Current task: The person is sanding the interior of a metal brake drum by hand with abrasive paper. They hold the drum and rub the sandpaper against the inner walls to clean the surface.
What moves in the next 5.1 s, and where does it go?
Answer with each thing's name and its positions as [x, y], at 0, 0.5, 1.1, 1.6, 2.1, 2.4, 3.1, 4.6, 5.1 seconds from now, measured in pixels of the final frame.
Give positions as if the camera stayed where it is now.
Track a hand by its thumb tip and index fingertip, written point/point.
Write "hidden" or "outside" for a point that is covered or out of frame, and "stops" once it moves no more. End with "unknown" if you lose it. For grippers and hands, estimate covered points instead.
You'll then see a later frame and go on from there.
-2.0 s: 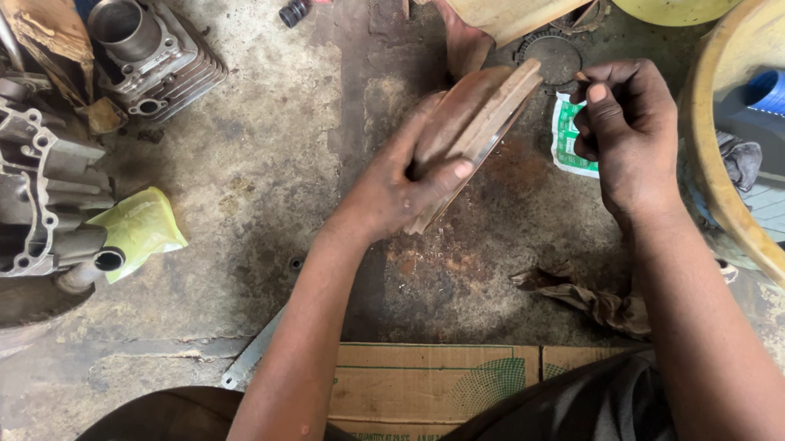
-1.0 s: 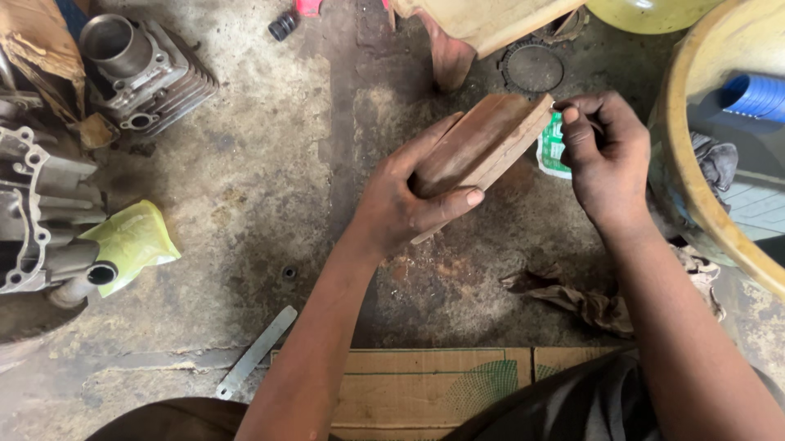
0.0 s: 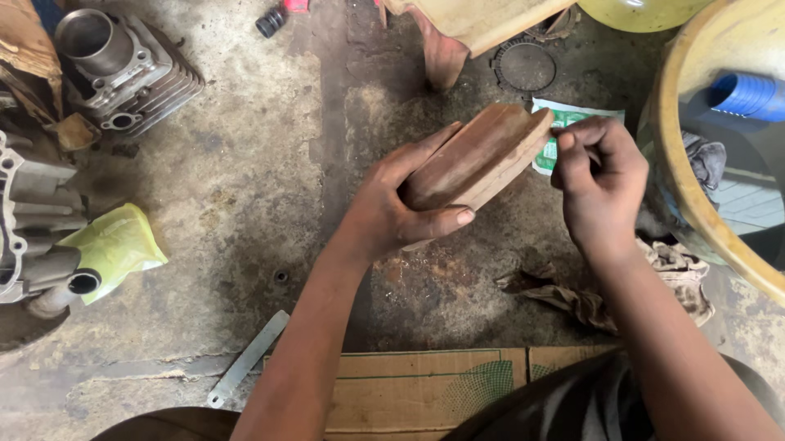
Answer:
rusty metal brake drum: [478, 162] [474, 161] [478, 160] [452, 153] [466, 167] [468, 170] [471, 168] stops
small piece of sandpaper: [556, 131] [552, 120] [557, 128] [590, 115] [541, 139] [547, 138] [549, 139] [555, 134] [555, 138]
left hand: [470, 223]/[453, 127] [465, 222]/[448, 130] [459, 225]/[445, 134] [431, 206]/[421, 136] [442, 225]/[437, 138] [441, 230]/[441, 134] [451, 234]/[451, 136] [459, 240]/[452, 133] [460, 237]/[452, 128]
right hand: [568, 140]/[569, 152] [558, 119]/[564, 133] [564, 126]/[567, 142] [599, 116]/[601, 135] [546, 150]/[553, 157] [555, 144]/[565, 159] [558, 143]/[567, 157] [560, 132]/[570, 155] [561, 139]/[575, 161]

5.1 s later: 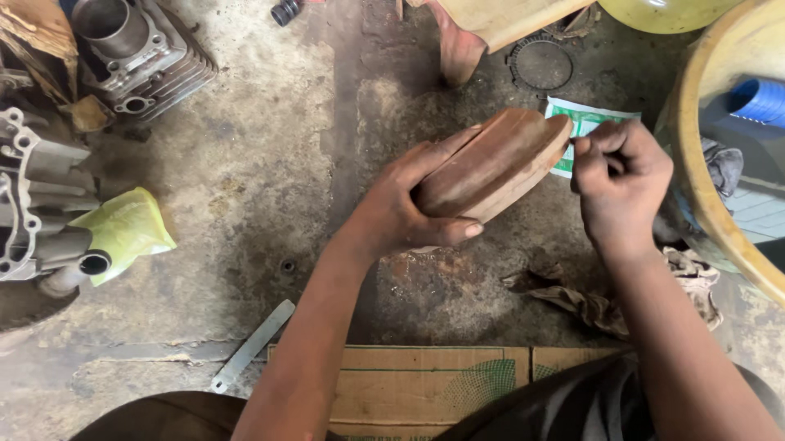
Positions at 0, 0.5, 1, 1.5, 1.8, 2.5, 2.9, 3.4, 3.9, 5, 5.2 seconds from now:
rusty metal brake drum: [495, 169] [496, 180] [510, 166] [508, 167] [509, 167] [499, 169] [496, 176] [505, 177] [498, 171] [523, 175] [525, 175]
small piece of sandpaper: [574, 141] [571, 153] [576, 147] [582, 140] [585, 148] [581, 131] [579, 152] [588, 149] [580, 142] [541, 110] [556, 100]
left hand: [476, 237]/[472, 126] [479, 248]/[476, 139] [505, 239]/[488, 128] [500, 231]/[488, 128] [493, 230]/[488, 129] [483, 241]/[477, 134] [477, 237]/[477, 131] [482, 245]/[484, 144] [477, 234]/[479, 136] [528, 249]/[515, 129] [518, 269]/[527, 135]
right hand: [580, 142]/[593, 164] [577, 157]/[588, 175] [589, 122]/[604, 149] [599, 142]/[598, 159] [596, 157]/[592, 166] [588, 121]/[587, 139] [590, 150]/[589, 159] [595, 142]/[592, 156] [588, 137]/[584, 149] [565, 97]/[558, 116] [575, 85]/[569, 102]

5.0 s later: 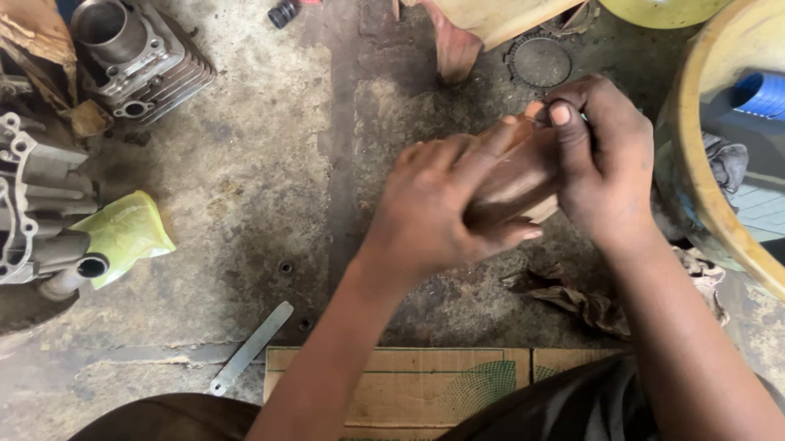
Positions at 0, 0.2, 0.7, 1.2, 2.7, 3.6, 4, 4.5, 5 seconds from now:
rusty metal brake drum: [518, 178] [519, 177] [518, 189] [507, 180] [487, 163] [499, 159] [502, 163] [493, 170] [497, 167]
small piece of sandpaper: [535, 111] [551, 101] [575, 90] [575, 93] [569, 117] [574, 119] [578, 128] [571, 147] [580, 140]
left hand: [523, 251]/[509, 131] [513, 271]/[521, 137] [499, 270]/[498, 154] [489, 259]/[490, 133] [492, 212]/[466, 135] [501, 215]/[475, 127] [500, 227]/[475, 133] [492, 231]/[476, 134] [486, 234]/[474, 136]
right hand: [558, 99]/[552, 117] [569, 86]/[564, 103] [600, 77]/[589, 99] [599, 86]/[584, 110] [580, 114]/[581, 124] [587, 114]/[592, 128] [594, 125]/[592, 138] [591, 150]/[587, 157] [593, 145]/[587, 144]

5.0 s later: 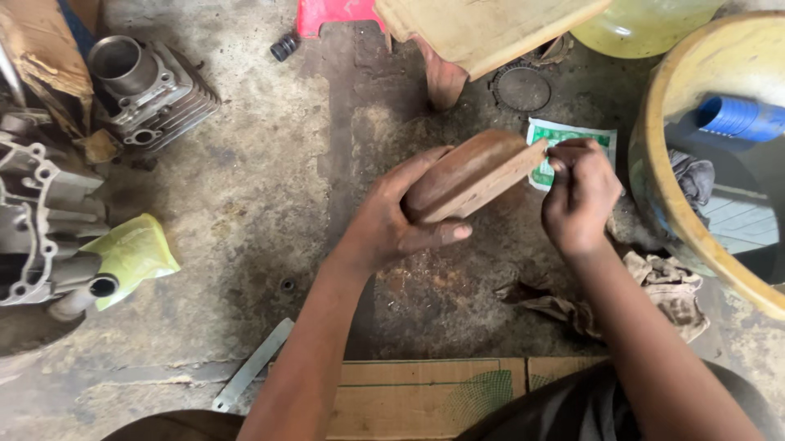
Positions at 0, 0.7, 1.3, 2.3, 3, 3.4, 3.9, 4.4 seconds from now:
small piece of sandpaper: [548, 153] [538, 170] [544, 161] [539, 149] [543, 158] [539, 155] [544, 148] [544, 161]
left hand: [467, 241]/[452, 154] [464, 243]/[450, 152] [460, 240]/[450, 154] [450, 231]/[434, 154] [451, 238]/[437, 153] [452, 235]/[440, 151] [452, 232]/[439, 152] [455, 243]/[445, 154]
right hand: [561, 158]/[555, 156] [565, 169]/[555, 168] [563, 163]/[561, 167] [553, 149]/[552, 162] [551, 155]/[552, 161] stops

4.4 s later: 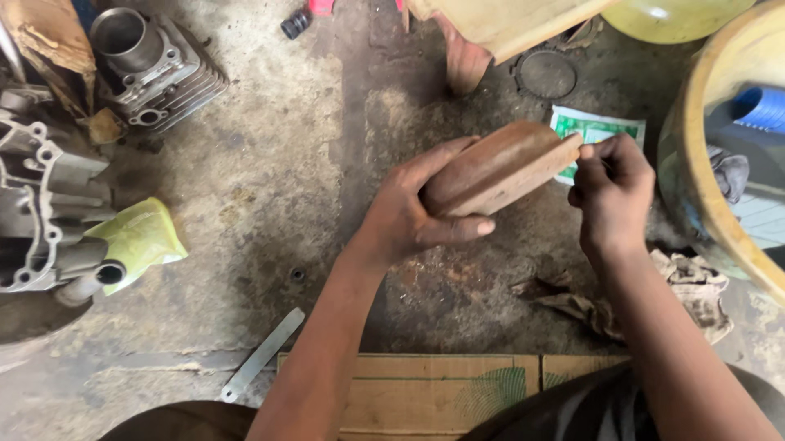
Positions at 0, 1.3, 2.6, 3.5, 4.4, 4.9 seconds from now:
rusty metal brake drum: [500, 173] [501, 177] [501, 153] [506, 163] [511, 169] [500, 164]
small piece of sandpaper: [580, 149] [573, 133] [549, 139] [574, 136] [579, 137] [534, 180]
left hand: [488, 234]/[478, 139] [480, 183]/[477, 131] [522, 190]/[465, 126] [525, 198]/[479, 136] [521, 206]/[477, 138] [517, 194]/[472, 131]
right hand: [584, 139]/[588, 158] [582, 137]/[593, 155] [548, 154]/[560, 151] [579, 137]/[587, 156] [577, 129]/[588, 151] [535, 185]/[548, 189]

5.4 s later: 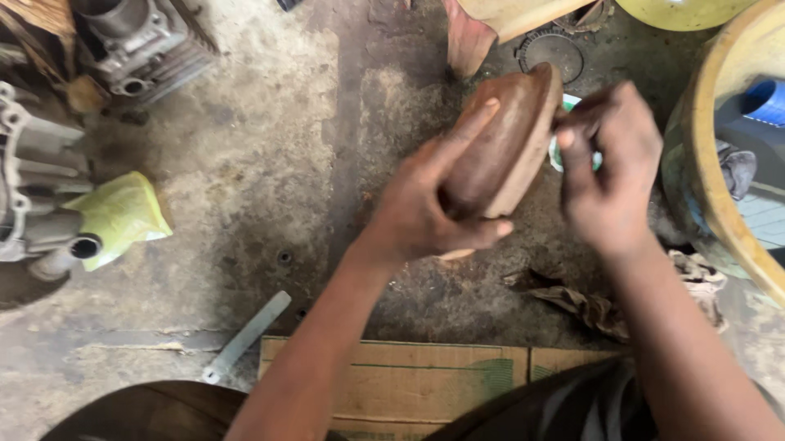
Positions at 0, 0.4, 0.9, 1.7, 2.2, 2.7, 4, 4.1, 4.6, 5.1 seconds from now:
rusty metal brake drum: [503, 152] [497, 138] [502, 143] [516, 145] [523, 143] [523, 150] [512, 134] [510, 141] [512, 141] [523, 146]
small piece of sandpaper: [559, 120] [559, 97] [551, 140] [583, 99] [562, 151] [590, 116] [574, 92] [571, 113] [548, 163] [603, 99]
left hand: [512, 242]/[489, 109] [508, 208]/[475, 87] [498, 238]/[500, 102] [523, 239]/[502, 107] [535, 233]/[518, 97] [532, 242]/[509, 112] [510, 250]/[497, 88] [507, 247]/[499, 96] [500, 238]/[499, 94] [511, 248]/[520, 105]
right hand: [555, 128]/[570, 136] [545, 117]/[558, 119] [551, 138]/[571, 160] [567, 99]/[588, 119] [577, 138]/[589, 152] [585, 114]/[598, 143] [568, 98]/[585, 107] [558, 123]/[575, 132] [558, 162]/[573, 173] [614, 102]/[605, 104]

